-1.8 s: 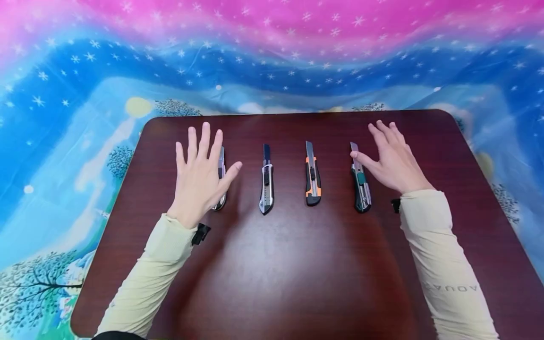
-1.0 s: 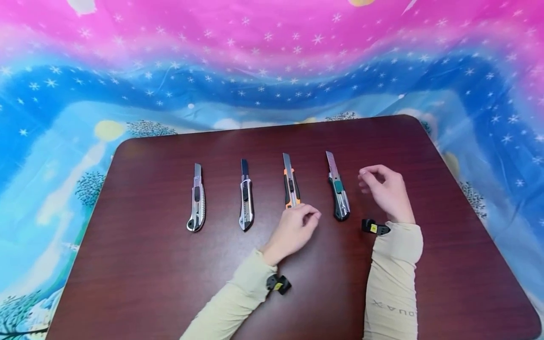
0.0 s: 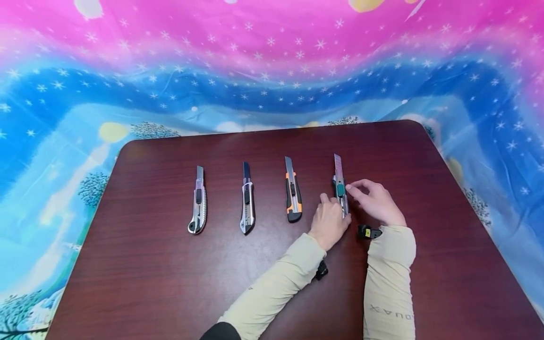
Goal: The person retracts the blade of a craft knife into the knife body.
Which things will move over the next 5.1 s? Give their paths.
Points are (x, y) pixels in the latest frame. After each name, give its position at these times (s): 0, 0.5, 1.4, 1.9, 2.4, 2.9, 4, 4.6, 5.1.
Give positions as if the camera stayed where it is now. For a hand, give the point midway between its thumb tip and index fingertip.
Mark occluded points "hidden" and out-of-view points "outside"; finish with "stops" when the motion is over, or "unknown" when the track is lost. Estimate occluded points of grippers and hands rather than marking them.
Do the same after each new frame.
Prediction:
green and black craft knife: (340, 191) (341, 193) (279, 186) (273, 190) stops
left hand: (346, 211) (347, 219) (285, 209) (282, 213) (281, 210) stops
right hand: (353, 187) (358, 187) (315, 175) (279, 186) (273, 185) (270, 188) (270, 190) stops

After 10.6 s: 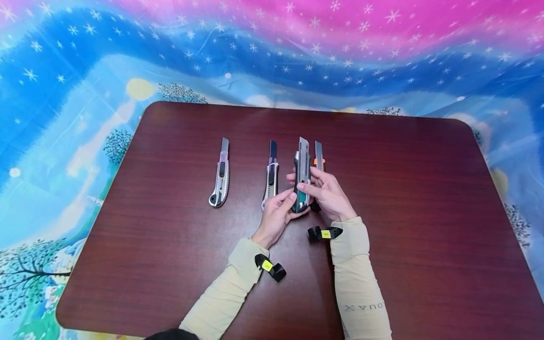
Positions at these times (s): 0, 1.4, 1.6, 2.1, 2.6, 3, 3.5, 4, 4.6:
right hand: (298, 177) (297, 178) (297, 178) (297, 179) (297, 179) (297, 180) (303, 183) (308, 178) (311, 186)

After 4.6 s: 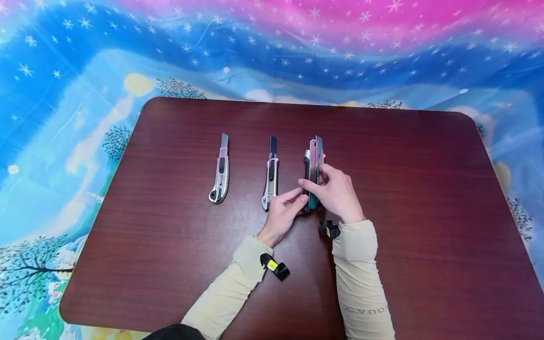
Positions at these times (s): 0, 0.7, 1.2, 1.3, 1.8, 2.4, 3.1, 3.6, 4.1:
green and black craft knife: (312, 173) (349, 170) (376, 179) (378, 181) (379, 183) (374, 182) stops
orange and black craft knife: (321, 159) (321, 159) (321, 159) (321, 159) (337, 171) (333, 166) (326, 165) (332, 165) (345, 156)
left hand: (309, 193) (316, 199) (322, 197) (323, 196) (326, 187) (328, 188) (328, 188) (328, 185) (329, 181)
right hand: (311, 181) (349, 171) (374, 181) (376, 182) (378, 184) (376, 183) (380, 173) (374, 166) (363, 162)

